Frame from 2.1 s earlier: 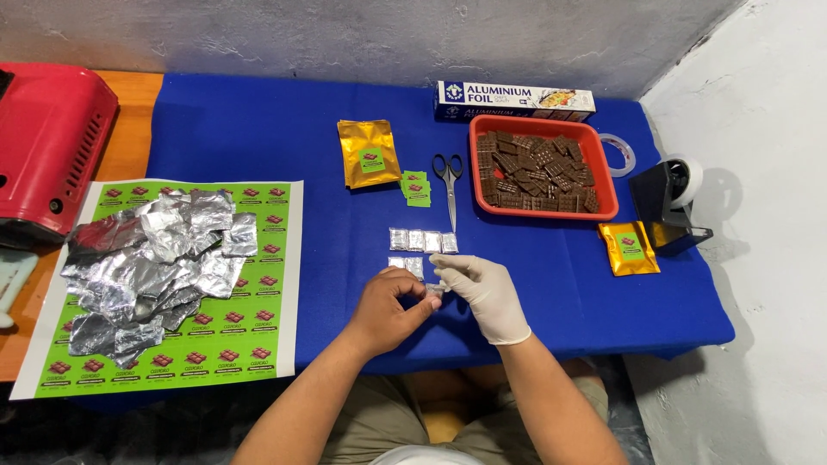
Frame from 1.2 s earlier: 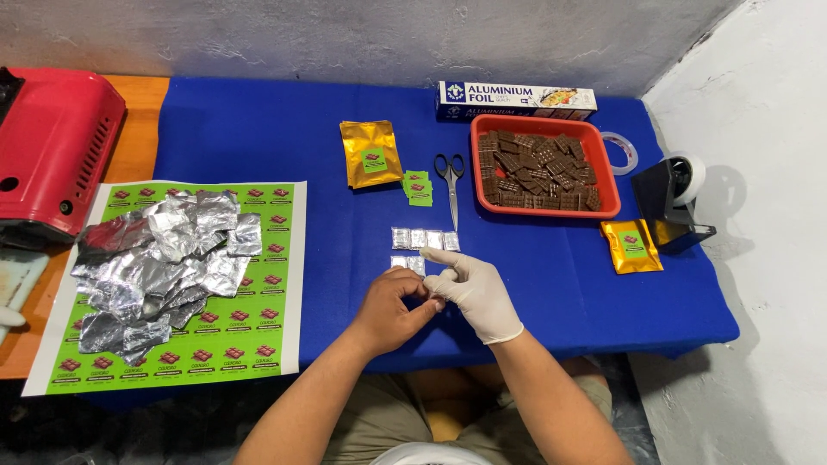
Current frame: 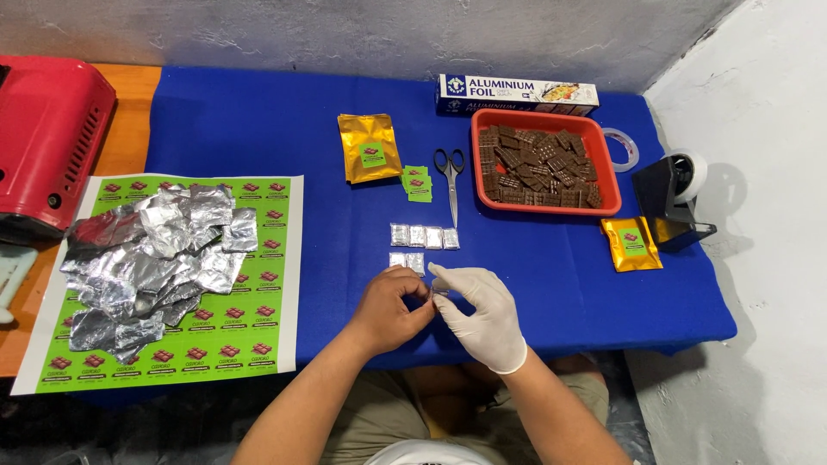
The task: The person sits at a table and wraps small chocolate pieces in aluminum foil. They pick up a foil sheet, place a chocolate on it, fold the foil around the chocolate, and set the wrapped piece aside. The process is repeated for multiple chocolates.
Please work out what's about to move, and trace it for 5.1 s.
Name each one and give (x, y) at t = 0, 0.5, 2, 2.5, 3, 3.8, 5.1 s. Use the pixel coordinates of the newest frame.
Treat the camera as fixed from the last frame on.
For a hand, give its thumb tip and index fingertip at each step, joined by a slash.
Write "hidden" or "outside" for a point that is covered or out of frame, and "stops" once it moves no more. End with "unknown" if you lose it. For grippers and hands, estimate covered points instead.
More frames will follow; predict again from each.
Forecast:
left hand: (439, 298)/(427, 309) (440, 302)/(430, 309) (435, 287)/(430, 285) (425, 282)/(423, 281) (433, 285)/(428, 285) (433, 288)/(429, 282) (431, 294)/(426, 263)
right hand: (435, 295)/(431, 265) (437, 294)/(431, 261) (436, 290)/(439, 297) (432, 294)/(434, 293) (427, 297)/(435, 301) (427, 298)/(434, 304) (434, 293)/(444, 296)

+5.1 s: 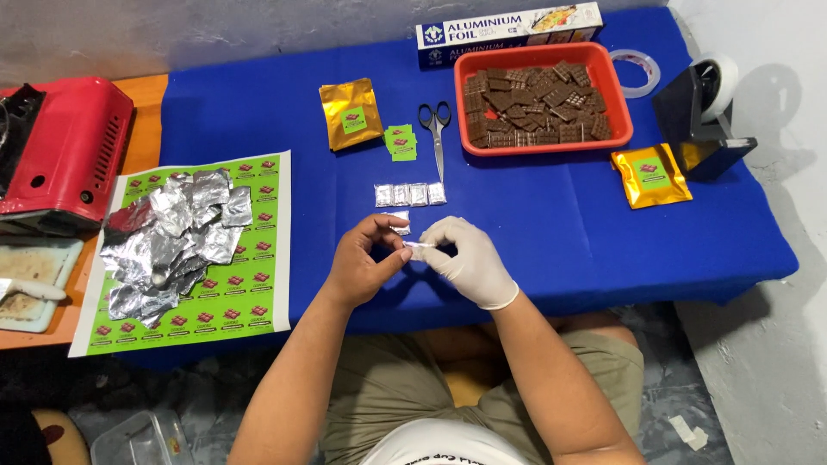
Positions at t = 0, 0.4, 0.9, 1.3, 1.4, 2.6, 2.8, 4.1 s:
left hand: (413, 252)/(406, 222) (425, 266)/(418, 221) (417, 255)/(404, 213) (420, 257)/(410, 214) (420, 257)/(411, 214) (417, 253)/(404, 208) (416, 254)/(402, 209) (422, 252)/(421, 237)
right hand: (419, 251)/(429, 254) (416, 241)/(421, 250) (417, 236)/(415, 235) (417, 242)/(422, 251) (417, 241)/(422, 248) (416, 243)/(411, 239) (411, 243)/(411, 228) (416, 246)/(419, 238)

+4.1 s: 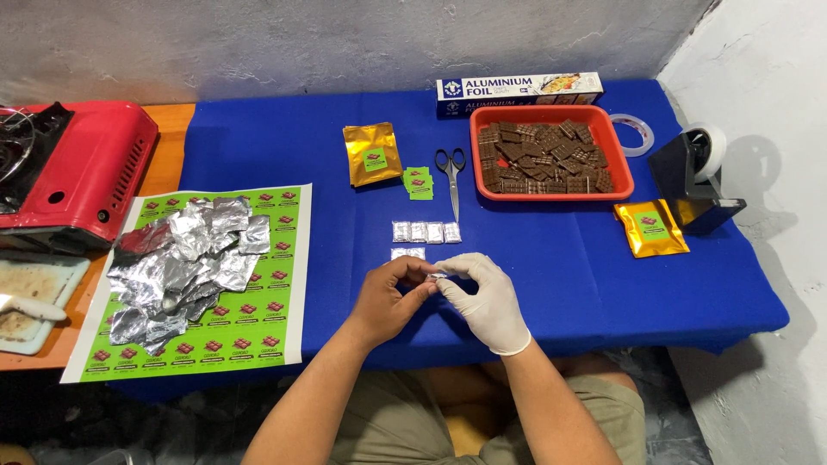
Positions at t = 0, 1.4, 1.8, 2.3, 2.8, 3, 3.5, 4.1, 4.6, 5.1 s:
foil-wrapped chocolate: (437, 276) (453, 257) (446, 258) (447, 262) (435, 253) stops
left hand: (442, 285)/(441, 270) (388, 263)/(376, 242) (388, 268)/(376, 244) (389, 270)/(379, 247) (412, 272)/(402, 275) (412, 284)/(392, 300) (200, 269)/(186, 249) (210, 269)/(199, 245) (240, 277)/(228, 284) (232, 294)/(224, 306)
right hand: (434, 279)/(436, 271) (452, 270)/(443, 245) (442, 272)/(432, 254) (450, 278)/(446, 263) (464, 273)/(458, 255) (463, 273)/(458, 256) (462, 275)/(454, 263) (461, 277)/(451, 266) stops

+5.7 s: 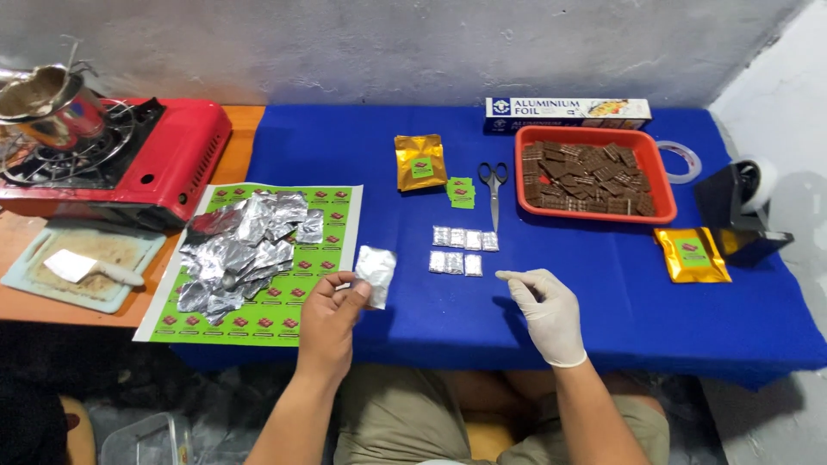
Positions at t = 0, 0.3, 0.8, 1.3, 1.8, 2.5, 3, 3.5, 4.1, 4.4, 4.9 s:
small aluminum foil sheet: (373, 275) (462, 296) (484, 309) (487, 316) (487, 309) (491, 299) (495, 295) stops
small brown chocolate piece: hidden hidden hidden hidden hidden hidden hidden hidden hidden (583, 172) (540, 234)
left hand: (363, 287)/(357, 279) (451, 315)/(433, 292) (456, 306)/(460, 325) (482, 333)/(472, 316) (482, 320)/(465, 292) (483, 307)/(480, 295) (483, 307)/(482, 286) (485, 299)/(483, 276) (488, 305)/(482, 287) (486, 306)/(480, 287) (483, 311)/(474, 282)
right hand: (510, 279)/(502, 271) (500, 306)/(499, 282) (498, 323)/(505, 289) (504, 310)/(500, 303) (496, 291)/(494, 266) (500, 280)/(500, 260) (500, 281)/(507, 255) (609, 177)/(603, 172) (569, 168)/(585, 180) (576, 172)/(590, 172) (544, 245)/(550, 230)

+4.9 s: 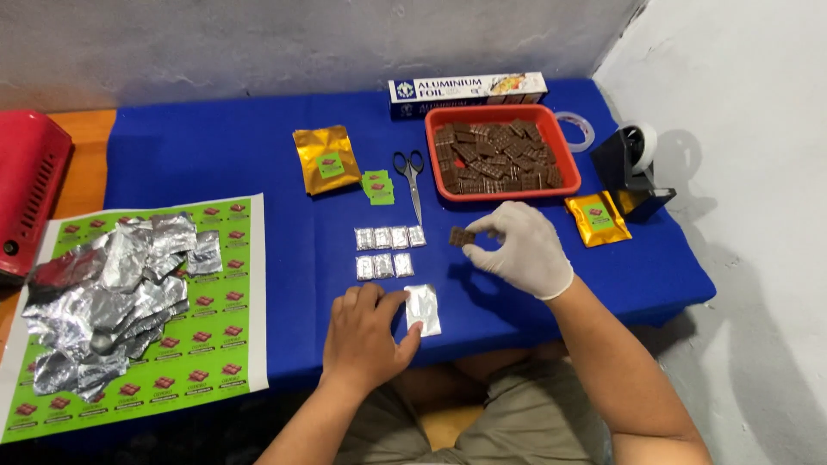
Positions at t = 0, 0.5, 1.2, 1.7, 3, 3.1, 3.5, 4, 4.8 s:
small brown chocolate piece: (461, 236) (420, 316) (417, 319) (417, 318) stops
left hand: (417, 327)/(403, 297) (415, 337)/(405, 301) (413, 340)/(406, 304) (414, 341)/(404, 304) (410, 331)/(400, 295) (404, 326)/(397, 294) (403, 303)/(408, 286) (410, 292)/(406, 290) (409, 325)/(413, 264)
right hand: (467, 247)/(470, 230) (427, 326)/(430, 308) (422, 310)/(428, 260) (420, 315)/(424, 262) (418, 314)/(425, 261) (418, 313)/(424, 261) (416, 312)/(423, 260) (416, 312)/(423, 259) (422, 307)/(422, 258)

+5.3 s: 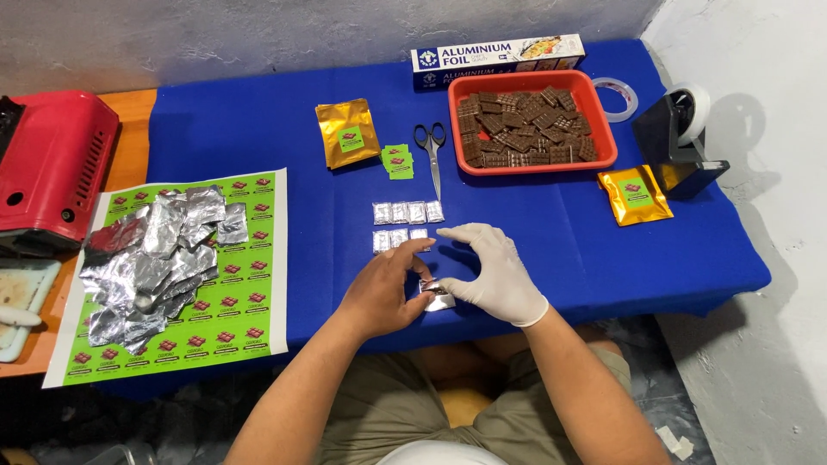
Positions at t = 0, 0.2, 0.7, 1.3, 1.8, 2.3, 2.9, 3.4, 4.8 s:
left hand: (427, 299)/(432, 244) (427, 299)/(434, 247) (438, 312)/(433, 263) (426, 309)/(418, 312) (425, 296)/(419, 295) (434, 303)/(429, 289) (435, 296)/(428, 294) (435, 289)/(429, 289) (425, 278)/(426, 258)
right hand: (441, 286)/(441, 232) (439, 266)/(443, 231) (441, 281)/(440, 235) (439, 280)/(439, 234) (440, 280)/(439, 235) (440, 281)/(440, 235) (443, 263)/(440, 236) (437, 287)/(436, 244) (438, 278)/(439, 269)

